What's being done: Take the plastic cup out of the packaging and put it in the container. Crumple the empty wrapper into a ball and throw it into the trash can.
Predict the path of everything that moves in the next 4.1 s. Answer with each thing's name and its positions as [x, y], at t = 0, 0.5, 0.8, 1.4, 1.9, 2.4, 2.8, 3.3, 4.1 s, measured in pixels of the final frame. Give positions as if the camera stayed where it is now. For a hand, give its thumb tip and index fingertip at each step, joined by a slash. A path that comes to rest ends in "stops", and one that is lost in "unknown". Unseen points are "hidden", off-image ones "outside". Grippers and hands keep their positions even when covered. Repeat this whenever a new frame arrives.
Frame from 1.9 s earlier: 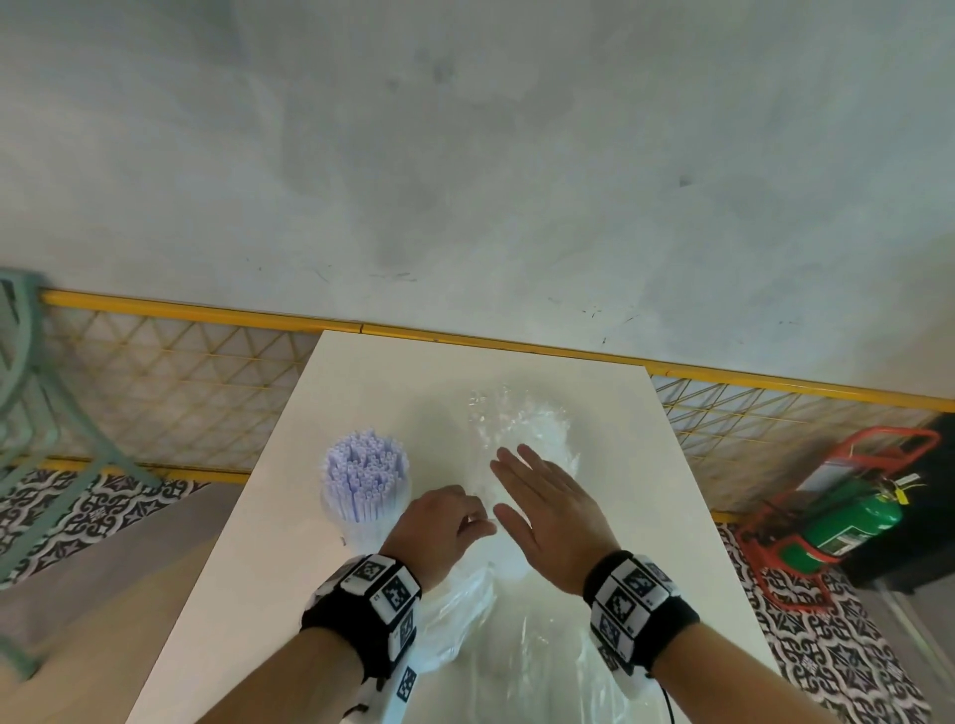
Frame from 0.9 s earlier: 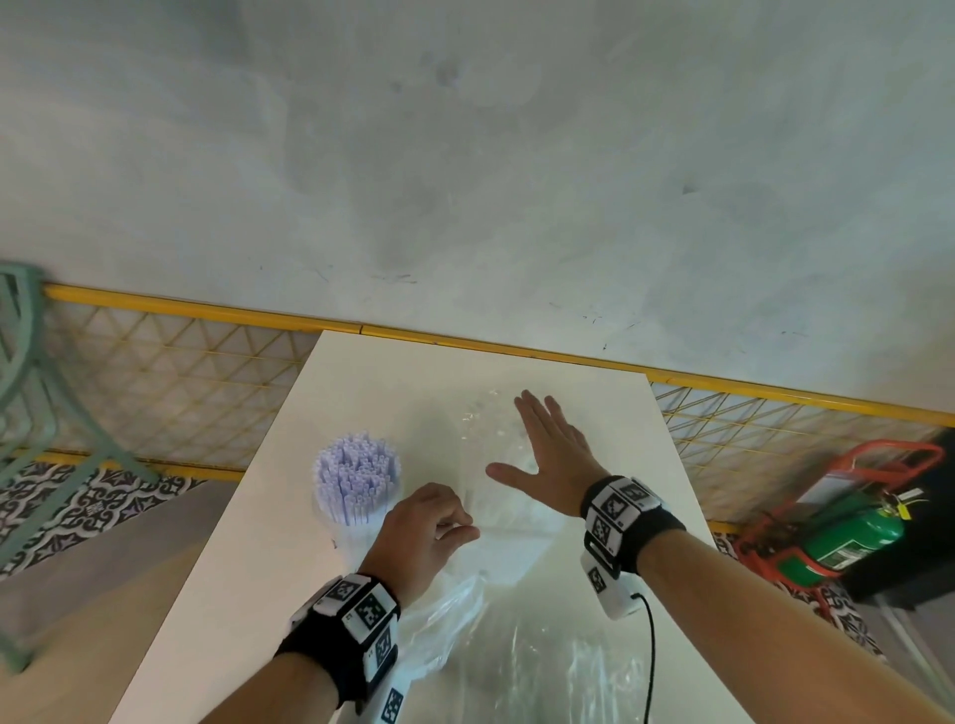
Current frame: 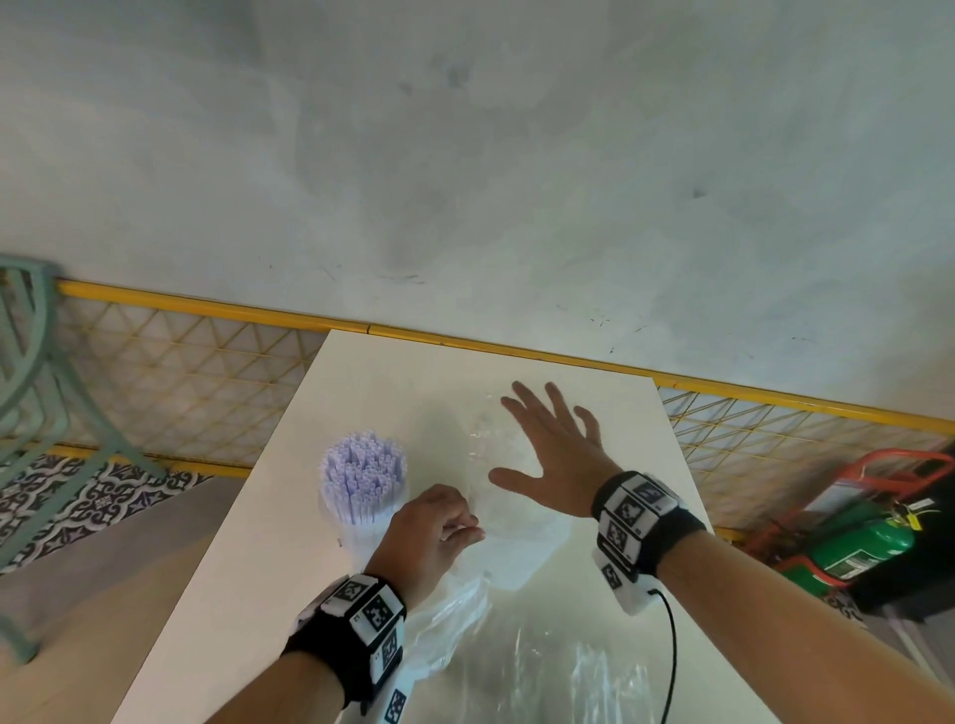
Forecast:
clear plastic wrapper with pink label: [449, 624] [449, 624] [449, 624] [425, 654] [372, 666] [385, 645] [464, 584] [537, 563] [594, 550]
left hand: [483, 531]/[469, 535] [481, 534]/[466, 537] [480, 547]/[470, 498] [431, 609]/[422, 606] [296, 551]/[280, 545] [319, 620]/[330, 524] [315, 584]/[335, 477] [386, 581]/[398, 484] [524, 546]/[519, 473]
right hand: [491, 471]/[504, 401] [488, 458]/[519, 403] [492, 470]/[512, 420] [552, 517]/[528, 526] [472, 655]/[496, 564] [514, 637]/[513, 531] [630, 642]/[623, 489] [689, 629]/[680, 491] [653, 563]/[713, 455]

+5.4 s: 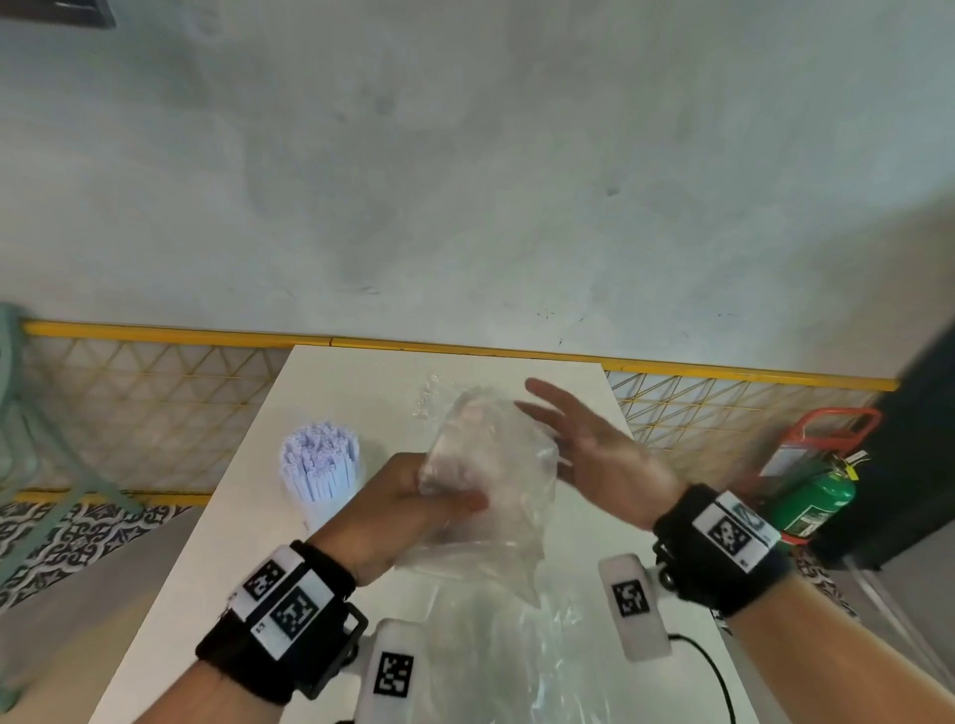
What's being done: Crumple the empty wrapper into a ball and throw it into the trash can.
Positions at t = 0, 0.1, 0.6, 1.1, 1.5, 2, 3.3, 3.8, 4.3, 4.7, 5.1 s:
clear plastic wrapper with pink label: [486, 490] [497, 484] [509, 505] [529, 509] [509, 535] [418, 571] [498, 528] hidden hidden hidden hidden
clear plastic wrapper: [515, 654] [515, 654] [515, 654] [515, 654] [515, 654] [515, 654] [599, 551] [579, 484] [554, 480] [580, 503] [576, 494]
left hand: [485, 498]/[492, 493] [495, 495]/[501, 483] [492, 448]/[507, 445] [514, 507]/[524, 479] [522, 539]/[526, 511] [385, 607]/[437, 576] [495, 446]/[526, 519] [526, 476]/[527, 461] [509, 458]/[496, 453] [593, 581]/[574, 454] [540, 512]/[547, 502]
right hand: [549, 446]/[517, 389] [514, 506]/[492, 422] [526, 487]/[500, 474] [572, 524]/[539, 463] [521, 503]/[524, 499] [566, 682]/[602, 637] [645, 502]/[642, 499] [659, 505]/[635, 466] [620, 493]/[610, 439] [618, 478]/[601, 458] [598, 525]/[597, 459]

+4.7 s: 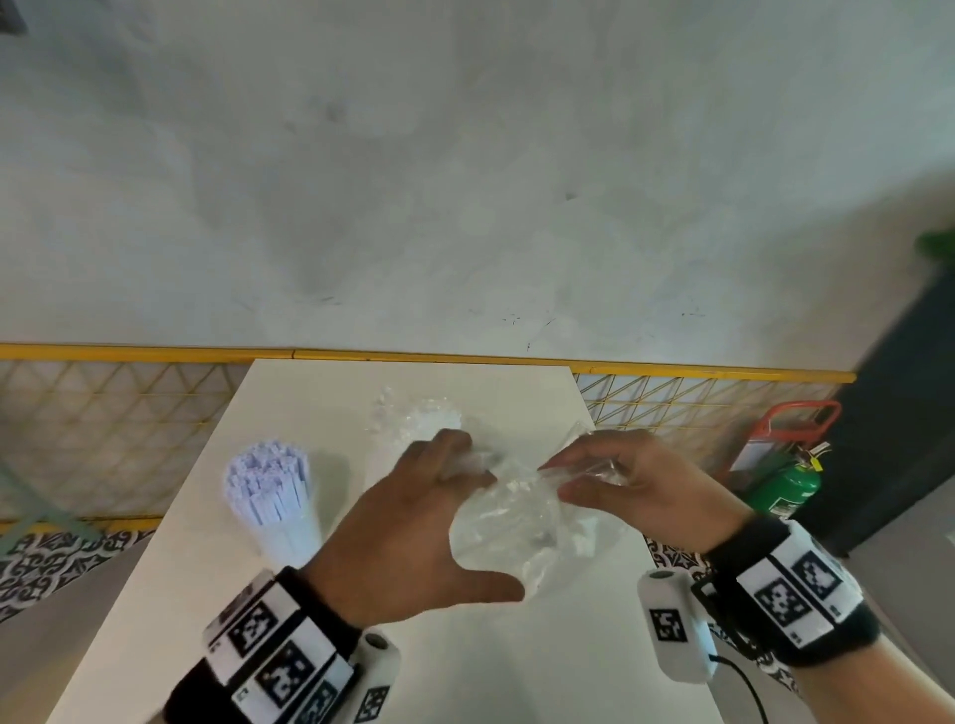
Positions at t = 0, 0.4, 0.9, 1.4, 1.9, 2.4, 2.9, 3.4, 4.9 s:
clear plastic wrapper: [522, 518] [518, 508] [498, 487] [462, 482] [474, 499] [482, 502] [456, 477] [375, 507] hidden
left hand: [527, 602]/[513, 468] [481, 529]/[488, 518] [481, 500]/[454, 460] [456, 492]/[469, 461] [469, 495]/[435, 440] [477, 452]/[492, 461] [453, 402]/[452, 467] [389, 396]/[377, 480] unknown
right hand: [558, 490]/[542, 471] [535, 541]/[536, 472] [524, 487]/[537, 474] [465, 496]/[493, 480] [507, 450]/[510, 422] [490, 429]/[503, 468] [491, 409]/[480, 480] [381, 505]/[416, 486] unknown

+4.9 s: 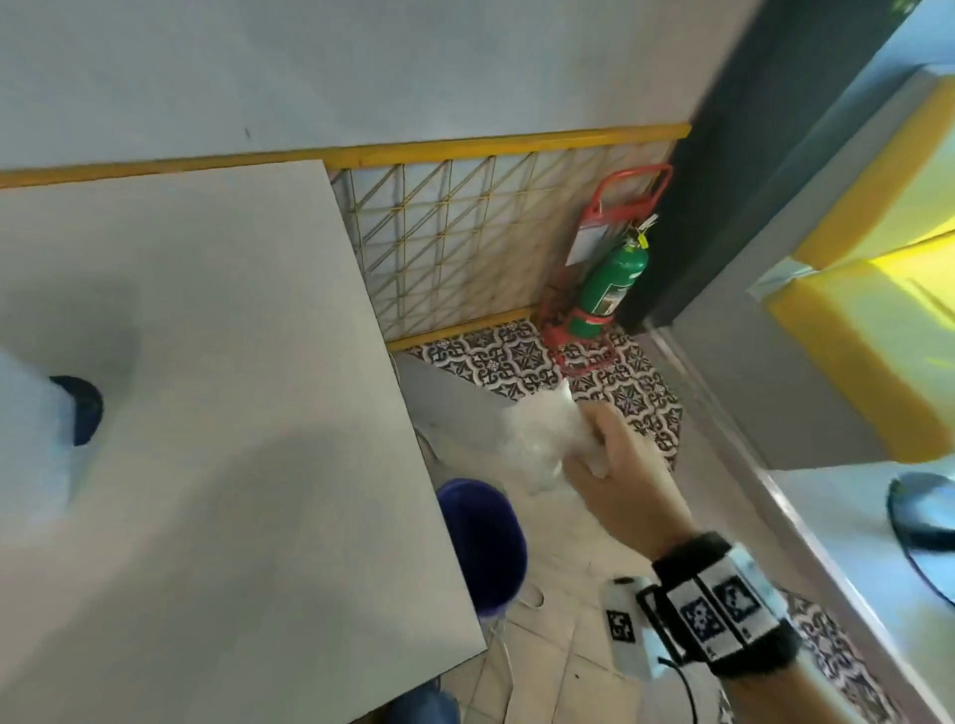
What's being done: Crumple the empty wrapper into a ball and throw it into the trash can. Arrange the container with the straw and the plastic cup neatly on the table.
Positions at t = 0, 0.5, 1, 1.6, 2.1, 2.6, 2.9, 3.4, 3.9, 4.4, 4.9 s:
translucent container of clear plastic items: [27, 445] [27, 445] [27, 445] [27, 445] [27, 445] [27, 445] [27, 445] [27, 445] [84, 412] [159, 325] [145, 212]

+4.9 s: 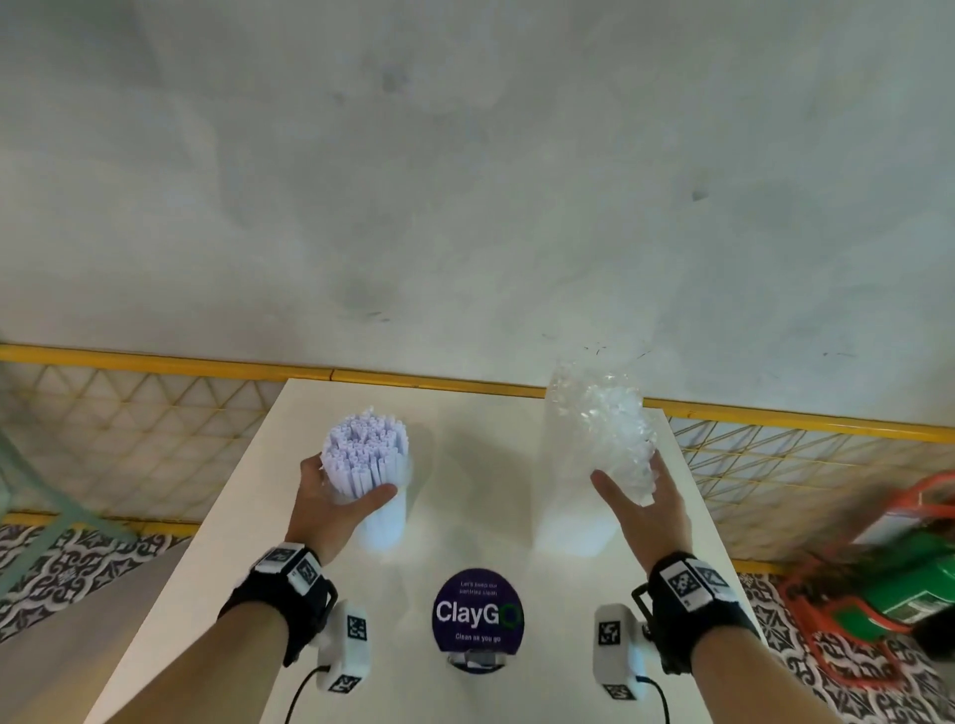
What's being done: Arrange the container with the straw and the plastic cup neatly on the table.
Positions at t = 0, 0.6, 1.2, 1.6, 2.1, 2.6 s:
cup of lavender-white wrapped straws: [369, 472] [434, 385] [445, 374] stops
translucent container of clear plastic items: [592, 461] [543, 389] [527, 383] stops
left hand: [389, 497]/[337, 462] [447, 396]/[402, 369] [463, 381]/[411, 356] [499, 406]/[489, 364] [491, 417]/[489, 376] [468, 394]/[426, 360]
right hand: [595, 474]/[653, 446] [537, 378]/[585, 361] [520, 372]/[570, 353] [535, 379]/[569, 368] [533, 380]/[560, 368] [536, 386]/[560, 369]

